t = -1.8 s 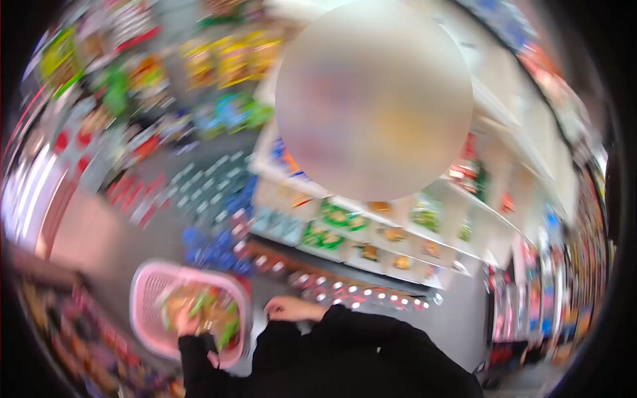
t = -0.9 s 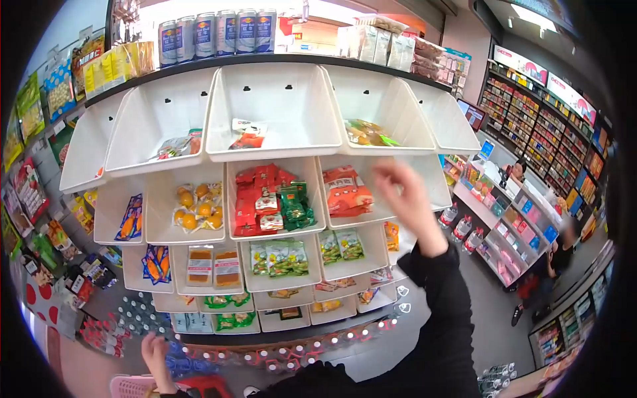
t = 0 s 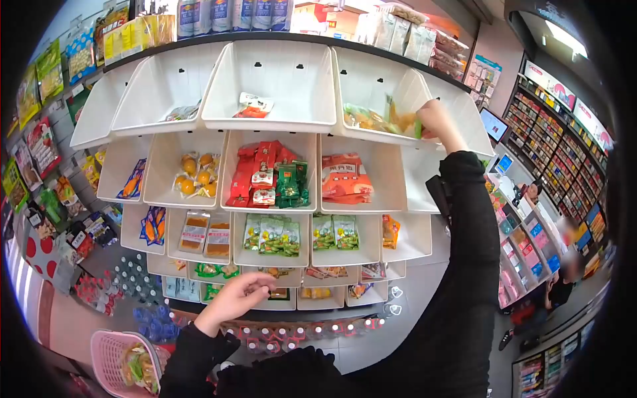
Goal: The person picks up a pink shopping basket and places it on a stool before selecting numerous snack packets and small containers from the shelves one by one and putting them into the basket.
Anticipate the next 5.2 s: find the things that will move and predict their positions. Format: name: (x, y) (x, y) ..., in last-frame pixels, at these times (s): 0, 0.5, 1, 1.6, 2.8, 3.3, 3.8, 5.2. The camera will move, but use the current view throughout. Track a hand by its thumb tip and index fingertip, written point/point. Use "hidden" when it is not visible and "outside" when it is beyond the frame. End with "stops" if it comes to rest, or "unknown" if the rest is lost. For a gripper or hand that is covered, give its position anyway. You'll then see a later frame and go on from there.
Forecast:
clear and green snack packet: (401, 119) (410, 144) (151, 291) (114, 362) hidden hidden hidden hidden
clear and green snack packet: (362, 117) (362, 117) (362, 117) (362, 117) (362, 117) (370, 121) (392, 83) (135, 362)
left hand: (267, 290)/(274, 280) (292, 280)/(309, 270) (169, 307)/(181, 299) (127, 369)/(127, 366) (200, 276)/(206, 266) (245, 289)/(251, 282) (259, 287)/(267, 276) (144, 377)/(143, 373)
right hand: (420, 114)/(419, 118) (464, 144)/(449, 131) (174, 312)/(172, 307) (134, 372)/(130, 369) (383, 110)/(390, 98) (378, 133)/(395, 133) (420, 80)/(429, 76) (139, 364)/(131, 357)

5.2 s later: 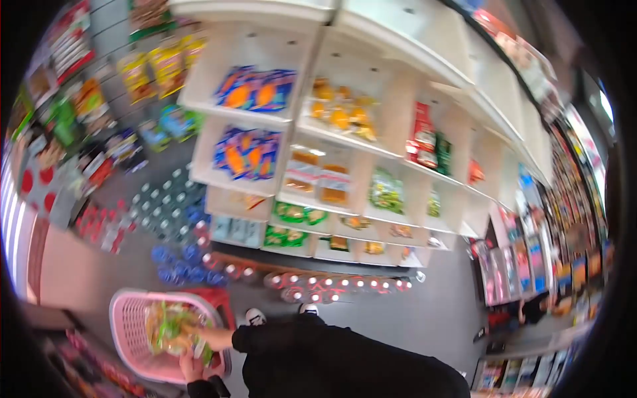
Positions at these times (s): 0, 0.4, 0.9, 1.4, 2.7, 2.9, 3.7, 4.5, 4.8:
orange hawthorn roll pouch: (476, 170) (476, 170) (476, 170) (479, 161) (423, 231) (313, 274) (180, 329) (185, 327) (185, 327)
orange hawthorn roll pouch: hidden hidden hidden hidden (473, 175) (473, 175) (473, 175) (470, 165) (466, 161)
left hand: (195, 351)/(193, 345) (195, 328)/(194, 321) (421, 263)/(421, 242) (494, 211)/(495, 192) (425, 248)/(417, 229) (317, 291)/(306, 273) (182, 338)/(180, 334) (422, 209)/(422, 199) (453, 219)/(453, 212)
right hand: (205, 342)/(191, 334) (256, 329)/(249, 323) (442, 255)/(435, 247) (491, 184)/(493, 178) (444, 256)/(443, 254) (355, 285)/(354, 280) (283, 317)/(277, 311) (478, 175)/(480, 169) (476, 168)/(476, 169)

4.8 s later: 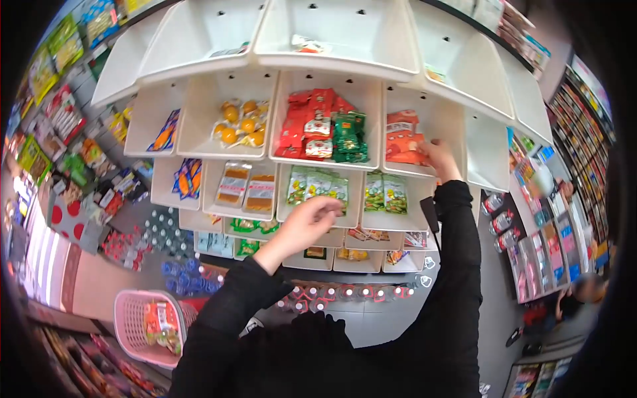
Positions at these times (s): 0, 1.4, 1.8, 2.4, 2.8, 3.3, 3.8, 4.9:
orange hawthorn roll pouch: (405, 137) (193, 277) (150, 324) (158, 338) stops
small dark green snack packet: hidden hidden hidden hidden (337, 136) (347, 127) (279, 193) (162, 332)
left hand: (334, 215)/(340, 206) (189, 301)/(187, 281) (162, 347)/(157, 338) (162, 336)/(163, 332) (159, 264)/(160, 255) (278, 262)/(287, 252) (270, 224)/(282, 207) (172, 338)/(168, 332)
right hand: (420, 142)/(426, 144) (228, 277)/(229, 277) (156, 318)/(152, 309) (216, 300)/(215, 294) (277, 217)/(274, 203) (340, 149)/(343, 134) (296, 221)/(289, 191) (211, 311)/(205, 300)

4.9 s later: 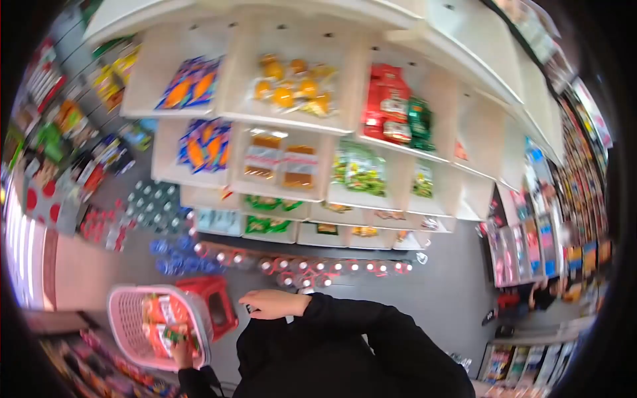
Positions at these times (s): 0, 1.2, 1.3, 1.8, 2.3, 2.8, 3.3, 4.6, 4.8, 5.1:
small red snack packet: (394, 101) (421, 93) (406, 131) (211, 308) (146, 319) hidden hidden hidden hidden hidden
small yellow wrapped snack: hidden hidden hidden hidden hidden (317, 106) (311, 91) (199, 259) (185, 301) (169, 326)
left hand: (187, 340)/(181, 334) (323, 212)/(321, 190) (332, 220)/(329, 194) (213, 321)/(209, 308) (151, 328)/(149, 324) (141, 297)/(143, 292) (214, 261)/(219, 238) (177, 269)/(188, 257) (169, 307)/(175, 298) (161, 332)/(162, 324)
right hand: (254, 315)/(243, 301) (420, 106)/(417, 95) (406, 152)/(400, 133) (222, 311)/(215, 305) (208, 329)/(205, 324) (249, 285)/(245, 278) (314, 109)/(317, 92) (196, 273)/(179, 258) (185, 308)/(166, 299) (178, 331)/(162, 326)

